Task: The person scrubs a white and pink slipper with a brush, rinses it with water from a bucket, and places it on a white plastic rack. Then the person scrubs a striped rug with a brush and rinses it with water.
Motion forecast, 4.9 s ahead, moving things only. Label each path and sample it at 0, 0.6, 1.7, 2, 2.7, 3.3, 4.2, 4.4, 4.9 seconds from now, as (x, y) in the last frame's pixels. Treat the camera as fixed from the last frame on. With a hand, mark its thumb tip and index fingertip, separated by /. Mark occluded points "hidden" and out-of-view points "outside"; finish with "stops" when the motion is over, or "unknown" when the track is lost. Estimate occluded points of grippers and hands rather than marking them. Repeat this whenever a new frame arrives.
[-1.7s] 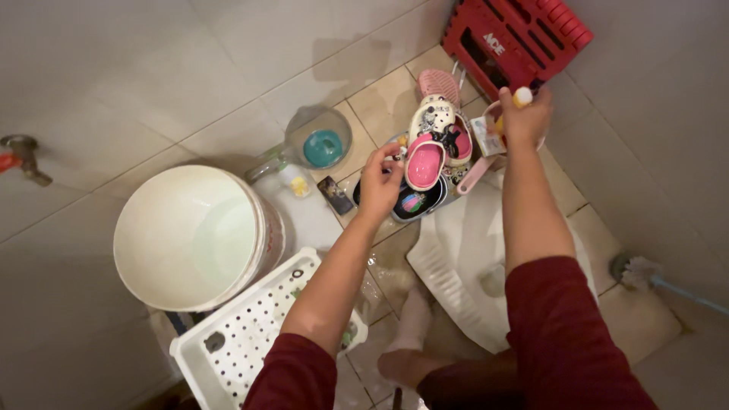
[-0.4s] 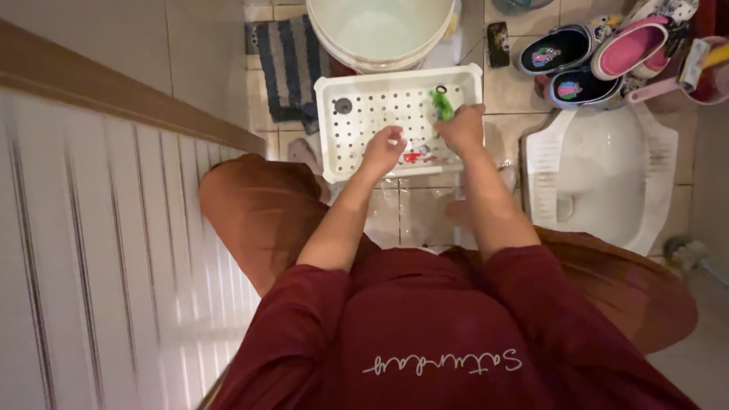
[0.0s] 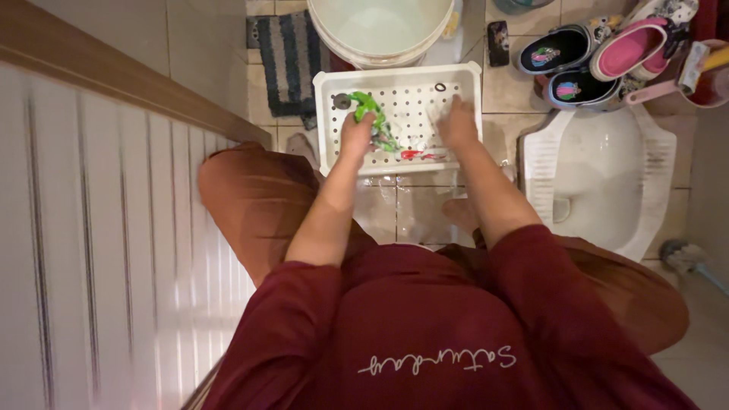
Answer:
green plastic packet: (371, 118) (364, 136) (343, 129) (347, 129) (352, 134) (370, 122) (727, 47) (724, 53) (719, 61)
red and white toothpaste tube: (419, 155) (410, 148) (422, 138) (411, 140) (398, 141) (406, 133) (714, 71) outside (721, 80)
left hand: (372, 114)/(370, 113) (364, 131)/(360, 131) (343, 127)/(340, 125) (348, 129)/(342, 126) (354, 134)/(353, 133) (366, 119)/(365, 118) (683, 58)/(667, 60) (686, 62)/(669, 67) (680, 63)/(667, 68)
right hand: (442, 118)/(451, 97) (417, 160)/(405, 135) (422, 148)/(424, 131) (411, 153)/(415, 136) (402, 157)/(401, 143) (408, 147)/(406, 131) (695, 81)/(709, 76) outside (694, 80)/(721, 81)

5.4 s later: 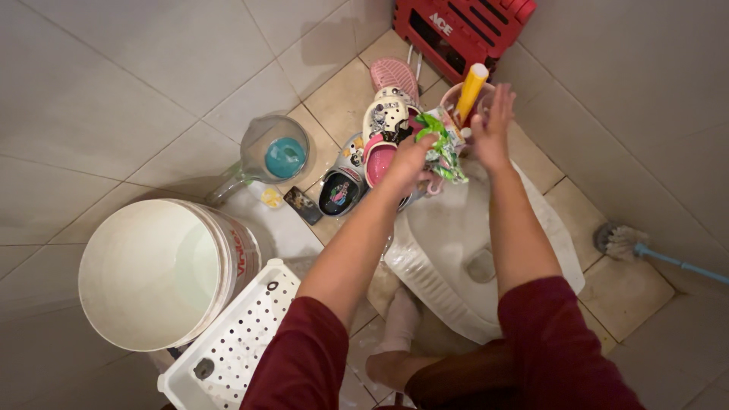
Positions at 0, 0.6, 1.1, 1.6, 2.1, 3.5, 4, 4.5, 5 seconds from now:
green plastic packet: (440, 146) (481, 89) (458, 96) hidden hidden (441, 92) stops
white perforated plastic rack: (239, 344) (239, 344) (239, 344) (282, 327) (282, 333) (266, 340) (260, 343) stops
small dark round cap: (204, 369) (204, 369) (204, 369) (204, 369) (204, 369) (319, 286) (325, 293) stops
white bucket: (160, 273) (160, 273) (160, 273) (160, 273) (160, 273) (160, 273) (160, 273) (174, 246) (178, 243)
left hand: (434, 134)/(437, 135) (434, 110)/(454, 124) (329, 216)/(338, 208) (255, 332)/(236, 335) (255, 344)/(245, 334) (267, 307)/(234, 322) (233, 298)/(226, 291) (192, 281)/(160, 286) (174, 279)/(160, 271)
right hand: (473, 114)/(492, 86) (472, 105)/(493, 88) (469, 112)/(495, 91) (313, 242)/(315, 213) (271, 252)/(269, 234) (341, 275)/(327, 275) (312, 222)/(315, 217) (234, 231)/(230, 217) (284, 229)/(281, 214)

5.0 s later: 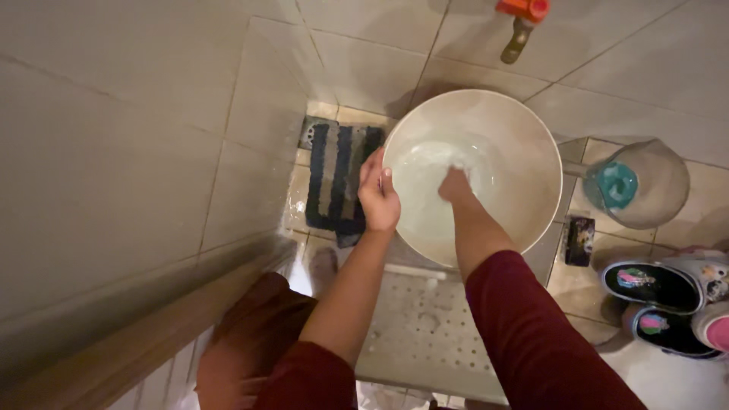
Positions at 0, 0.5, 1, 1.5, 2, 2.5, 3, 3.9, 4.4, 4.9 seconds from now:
striped rug: (339, 178) (339, 178) (339, 178) (339, 178) (343, 189) (339, 194) (331, 214) (471, 312) (472, 320) (494, 365)
white bucket: (472, 178) (477, 193) (482, 202) stops
orange tap handle: (523, 8) (535, 34) (545, 57) (534, 58) (522, 59) (522, 59) hidden hidden hidden hidden
left hand: (385, 170)/(383, 149) (396, 168)/(394, 148) (396, 176)/(394, 152) (348, 177)/(343, 176) (331, 210)/(315, 217) (338, 206)/(336, 206) (335, 176)/(335, 170) (401, 277)/(403, 273) (393, 267)/(388, 270) (357, 242)/(356, 244)
right hand: (434, 190)/(444, 176) (528, 18)/(539, 0) (547, 55)/(544, 23) (432, 185)/(440, 188) (451, 187)/(436, 189) (469, 190)/(445, 193) (443, 280)/(443, 260) (547, 295)/(537, 287) (536, 284)/(557, 284) (601, 320)/(633, 324)

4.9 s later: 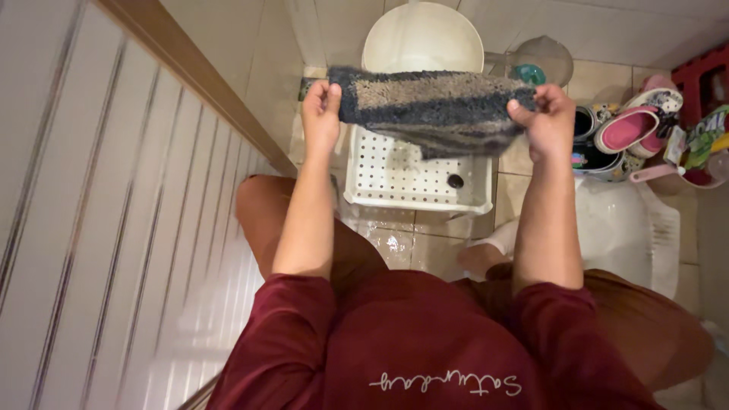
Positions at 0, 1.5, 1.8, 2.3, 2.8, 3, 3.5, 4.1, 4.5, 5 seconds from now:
striped rug: (431, 112) (469, 111) (419, 160) (418, 149) (418, 160) (415, 156) (414, 173) (416, 164) stops
dark scrub brush: (515, 119) (515, 119) (515, 119) (515, 119) (515, 119) (515, 119) (515, 119) (514, 104) (511, 111) (505, 53)
left hand: (336, 86)/(337, 93) (329, 123)/(327, 115) (349, 172)/(344, 164) (367, 155)/(362, 138) (355, 196)/(342, 184) (352, 166)/(330, 172) (352, 163)/(333, 166) (361, 151)/(339, 127) (422, 100)/(415, 80) (426, 94)/(421, 80)
right hand: (510, 104)/(529, 96) (601, 105)/(627, 97) (506, 178)/(524, 172) (456, 210)/(449, 174) (495, 216)/(487, 195) (472, 185)/(477, 172) (466, 142)/(480, 140) (503, 111)/(520, 100) (504, 126)/(520, 103) (514, 57)/(512, 50)

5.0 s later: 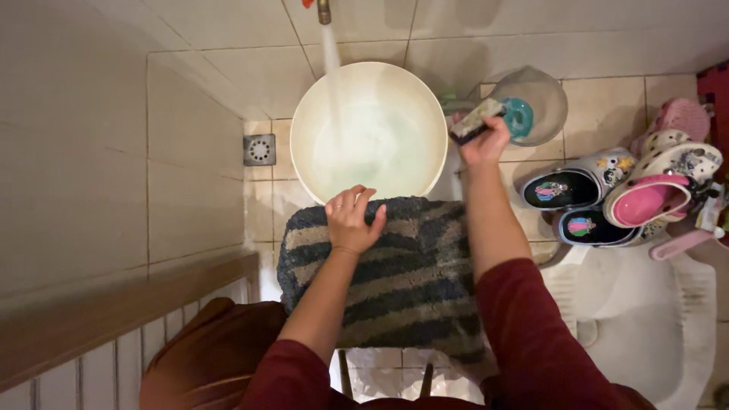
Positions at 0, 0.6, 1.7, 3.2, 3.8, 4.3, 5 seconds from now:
striped rug: (382, 277) (382, 277) (382, 277) (382, 277) (382, 277) (382, 277) (408, 271)
dark scrub brush: (476, 121) (513, 170) outside (530, 268) (509, 183) (402, 290) (370, 307)
clear plastic water dipper: (530, 106) (539, 120) (360, 268) (525, 191) (524, 138) (528, 160) (528, 160)
left hand: (383, 206)/(373, 191) (384, 206)/(372, 190) (341, 253)/(349, 244) (371, 250)/(363, 235) (371, 265)/(346, 241) (316, 273)/(281, 269) (338, 273)/(326, 268)
right hand: (488, 121)/(484, 108) (512, 145)/(516, 145) (435, 337)/(428, 287) (523, 221)/(523, 215) (503, 156)/(507, 152) (400, 256)/(416, 234) (370, 272)/(379, 257)

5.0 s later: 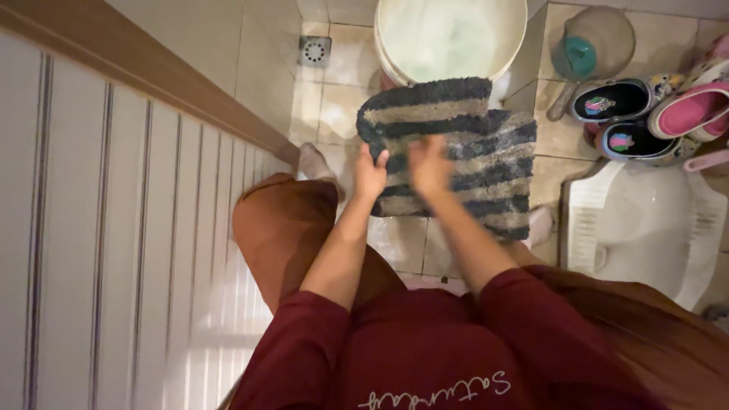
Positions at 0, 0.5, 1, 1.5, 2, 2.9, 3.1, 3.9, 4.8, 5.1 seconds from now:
striped rug: (447, 154) (444, 153) (444, 149) (442, 155) (442, 156) (441, 154) (434, 149) (437, 156) (437, 164) (429, 162)
dark scrub brush: (421, 154) (393, 161) (390, 161) (385, 162) (385, 164) (376, 159) (473, 160) (399, 171) (461, 140) (425, 147)
left hand: (379, 149)/(368, 145) (372, 150)/(365, 152) (374, 151)/(369, 153) (370, 153)/(364, 159) (370, 151)/(364, 154) (360, 144)/(358, 150) (355, 149)/(354, 158) (365, 158)/(361, 164) (358, 162)/(357, 168) (354, 159)/(356, 157)
right hand: (409, 153)/(419, 143) (404, 160)/(413, 155) (405, 160)/(406, 157) (409, 159)/(414, 155) (395, 169)/(399, 157) (379, 169)/(384, 153) (456, 162)/(469, 150) (400, 178)/(404, 164) (435, 147)/(446, 132) (413, 156)/(418, 140)

